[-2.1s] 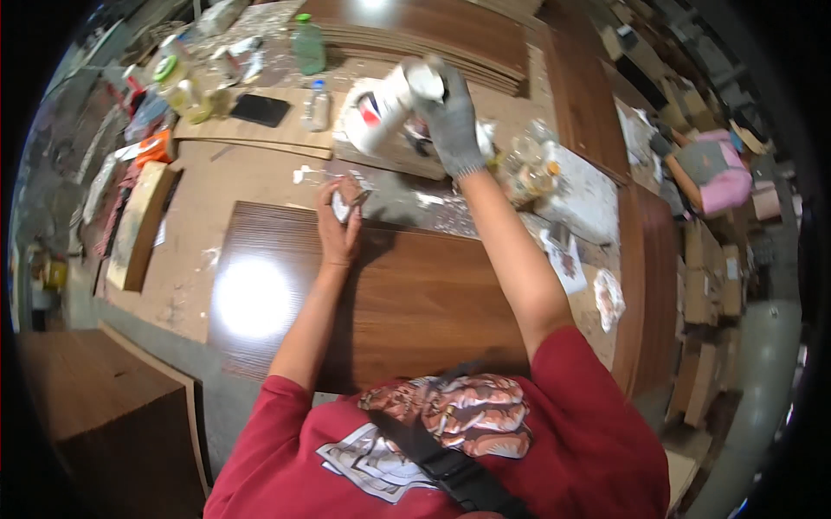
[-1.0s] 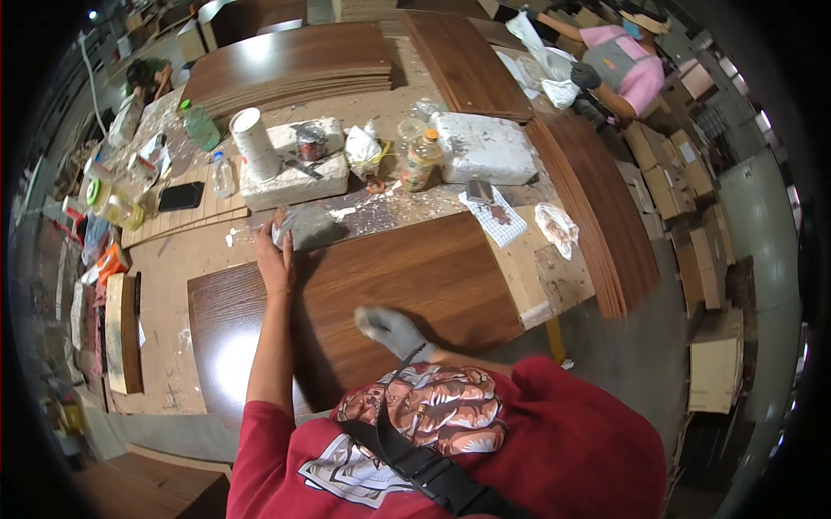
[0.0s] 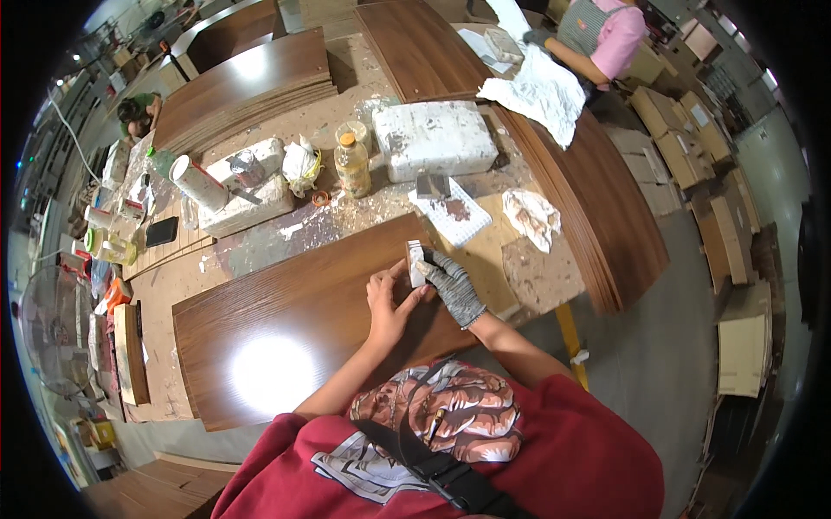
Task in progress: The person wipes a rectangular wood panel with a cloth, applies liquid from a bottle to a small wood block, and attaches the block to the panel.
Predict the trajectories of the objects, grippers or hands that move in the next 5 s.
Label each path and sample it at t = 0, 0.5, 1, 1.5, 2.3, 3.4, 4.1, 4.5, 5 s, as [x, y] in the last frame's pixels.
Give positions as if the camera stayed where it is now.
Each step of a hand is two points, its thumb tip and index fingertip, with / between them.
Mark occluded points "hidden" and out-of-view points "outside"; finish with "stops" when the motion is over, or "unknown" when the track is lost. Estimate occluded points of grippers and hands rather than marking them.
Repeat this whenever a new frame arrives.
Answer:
small white and brown block: [415, 263] [461, 212] [434, 206] [431, 225] [449, 280] [496, 348] [328, 283] stops
stained white cloth: [531, 217] [531, 217] [531, 217] [531, 217] [531, 217] [531, 217] [532, 209] [421, 208] [454, 258]
left hand: [422, 290]/[402, 262] [344, 288]/[334, 272] [332, 304]/[318, 284] [332, 305]/[319, 284] [329, 304]/[316, 284] [360, 320]/[353, 296] [342, 300]/[322, 281] [338, 305]/[317, 291] [341, 304]/[320, 290]
right hand: [426, 260]/[422, 245] [462, 216]/[463, 203] [434, 218]/[427, 198] [438, 233]/[435, 214] [462, 294]/[456, 270] [498, 366]/[501, 336] [521, 218]/[525, 202] [422, 214]/[421, 203] [438, 243]/[437, 235]

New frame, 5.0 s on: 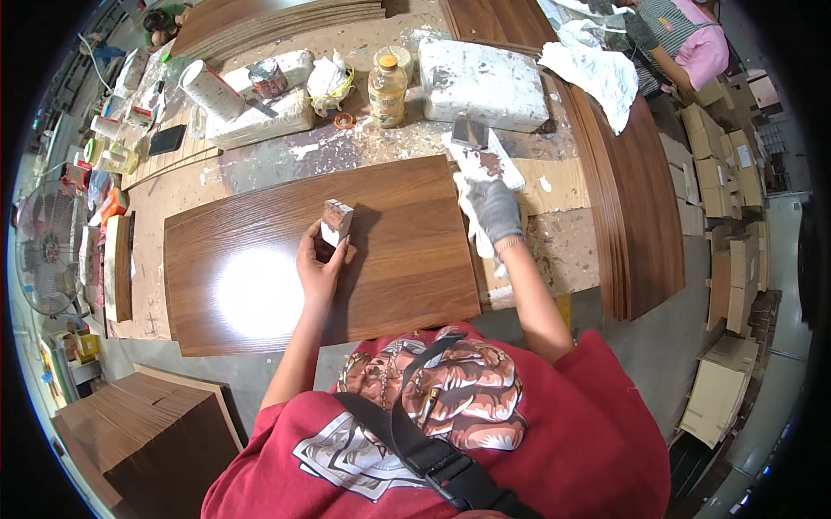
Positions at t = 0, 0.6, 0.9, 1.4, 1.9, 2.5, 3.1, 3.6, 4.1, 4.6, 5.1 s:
small white and brown block: [335, 222] [339, 221] [336, 222] [339, 219] [337, 222] [337, 217] [334, 217] [290, 265] [299, 268] [296, 267] [269, 286]
stained white cloth: [474, 217] [460, 199] [450, 162] [464, 186] [473, 251] [466, 213] [495, 336] [494, 334] [484, 299] [483, 338] [405, 183]
left hand: [343, 242]/[323, 223] [347, 241]/[327, 221] [343, 243]/[324, 224] [347, 239]/[328, 221] [345, 241]/[326, 224] [345, 236]/[328, 220] [338, 237]/[327, 219] [301, 282]/[294, 263] [308, 285]/[301, 265] [302, 286]/[295, 269] [284, 288]/[281, 276]
right hand: [461, 196]/[462, 187] [458, 206]/[462, 198] [449, 158]/[447, 151] [450, 168]/[456, 165] [464, 225]/[467, 227] [455, 188]/[458, 189] [498, 314]/[503, 311] [501, 309]/[505, 301] [476, 270]/[480, 267] [459, 307]/[468, 297] [399, 181]/[403, 174]

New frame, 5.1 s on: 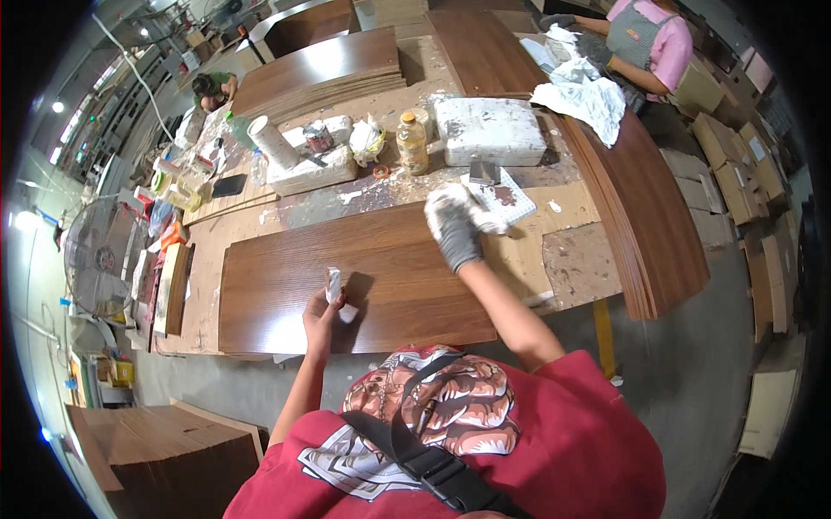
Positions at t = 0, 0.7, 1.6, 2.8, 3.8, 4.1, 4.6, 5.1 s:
small white and brown block: [332, 285] [399, 260] [420, 353] [525, 348] [417, 360] [480, 373] [515, 362] [551, 368]
stained white cloth: [457, 208] [400, 280] [390, 243] [379, 256] [385, 267] [392, 253] [397, 241] [516, 326]
left hand: [346, 289]/[344, 279] [402, 279]/[396, 258] [380, 259]/[385, 234] [359, 281]/[358, 244] [362, 276]/[357, 240] [375, 233]/[365, 228] [390, 276]/[403, 248] [485, 351]/[518, 343]
right hand: [452, 209]/[456, 203] [407, 275]/[407, 246] [408, 361]/[428, 351] [510, 349]/[531, 343] [402, 369]/[423, 359] [471, 377]/[494, 371] [504, 365]/[526, 360] [543, 375]/[563, 369]

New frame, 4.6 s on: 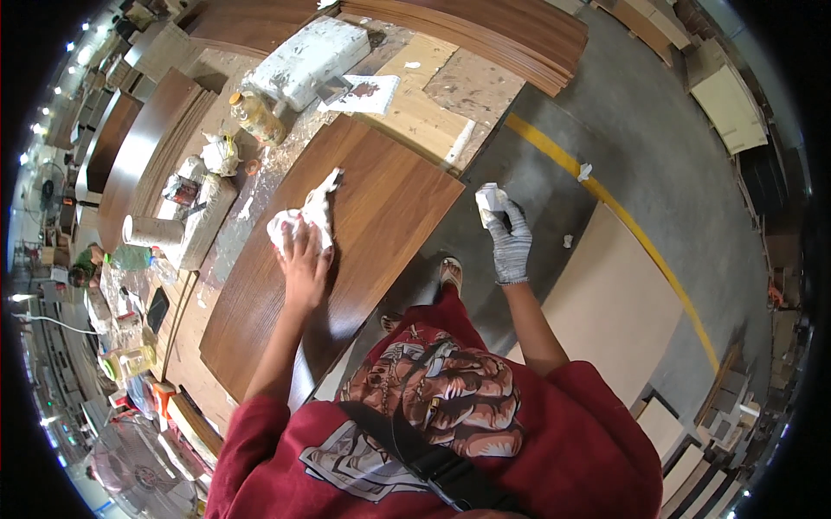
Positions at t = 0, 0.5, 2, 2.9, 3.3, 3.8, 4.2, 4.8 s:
small white and brown block: [491, 205] [522, 180] [368, 141] [369, 142] [377, 135] [458, 225] [423, 263] [440, 238]
stained white cloth: [305, 223] [460, 179] [421, 241] [457, 198] [475, 252] [287, 275] [284, 274] hidden
left hand: [330, 254]/[315, 223] [460, 222]/[476, 188] [437, 280]/[434, 247] [470, 232]/[474, 202] [475, 287]/[482, 273] [309, 292]/[289, 274] [302, 290]/[288, 274] unknown
right hand: [486, 216]/[497, 195] [522, 190]/[530, 171] [374, 133]/[362, 136] [375, 133]/[361, 136] [390, 127]/[373, 129] [460, 240]/[461, 214] [424, 278]/[422, 256] [441, 255]/[439, 232]

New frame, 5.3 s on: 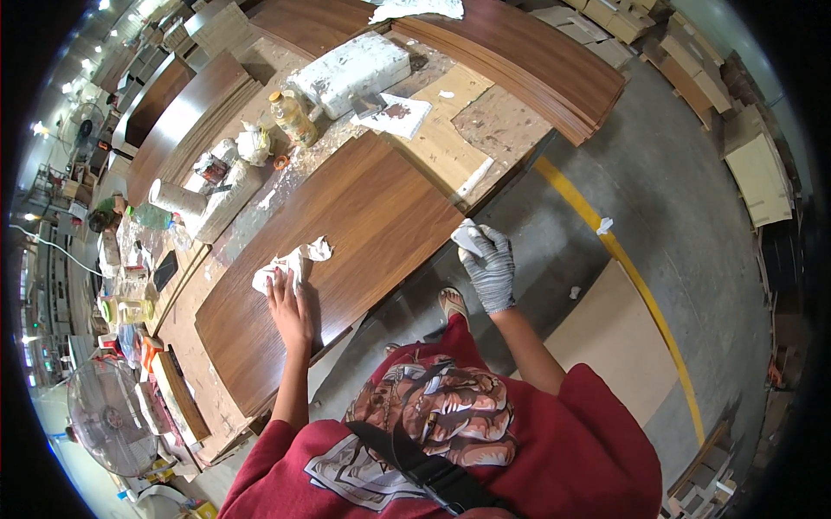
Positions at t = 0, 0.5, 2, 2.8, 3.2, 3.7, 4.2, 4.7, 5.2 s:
small white and brown block: [470, 237] [424, 280] [529, 297] [548, 292] [541, 276] [507, 258] [466, 189] [490, 190] [421, 283]
stained white cloth: hidden [290, 266] [472, 333] [498, 274] [446, 226] [346, 336] [237, 357] [254, 348] [231, 315]
rectangular brown wood panel: [326, 262] [326, 262] [326, 262] [326, 262] [326, 262] [326, 262] [322, 267] [351, 255] [358, 252]
right hand: [462, 254]/[469, 231] [418, 296]/[421, 275] [519, 309]/[536, 295] [538, 301]/[555, 288] [535, 285]/[549, 270] [503, 268]/[517, 249] [476, 185]/[472, 176] [490, 194]/[497, 178] [419, 301]/[427, 279]

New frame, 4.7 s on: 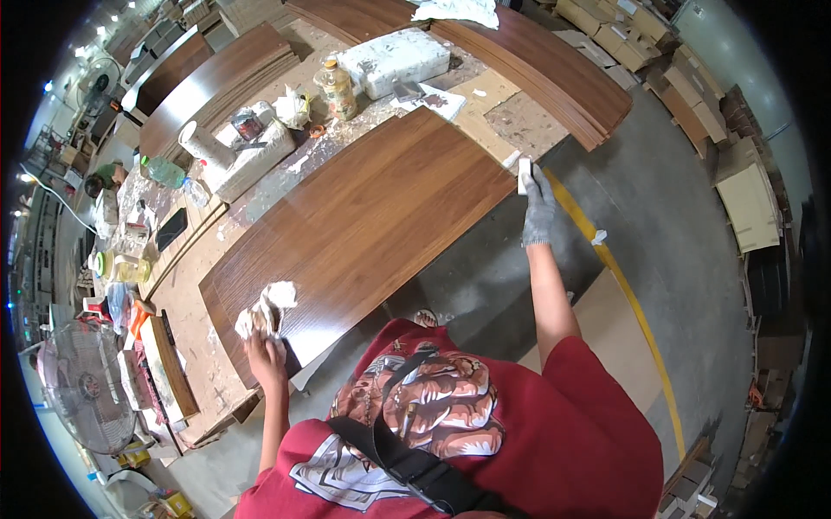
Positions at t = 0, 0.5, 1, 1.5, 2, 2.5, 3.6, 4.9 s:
small white and brown block: [525, 176] [459, 251] [402, 295] [344, 344] [295, 382] [296, 378] [334, 354] [391, 304]
stained white cloth: [266, 311] [244, 276] [254, 269] [257, 273] stops
left hand: [266, 340]/[256, 328] [242, 292]/[231, 281] [250, 292]/[244, 276] [251, 293]/[244, 275] [252, 293]/[245, 274] [253, 292]/[245, 273] [252, 294]/[244, 276] [248, 297]/[242, 279]
right hand: [526, 179]/[531, 167] [454, 269]/[466, 246] [401, 310]/[409, 290] [341, 357]/[344, 336] [296, 394]/[289, 374] [296, 388]/[293, 371] [327, 368]/[327, 353] [390, 315]/[395, 296]

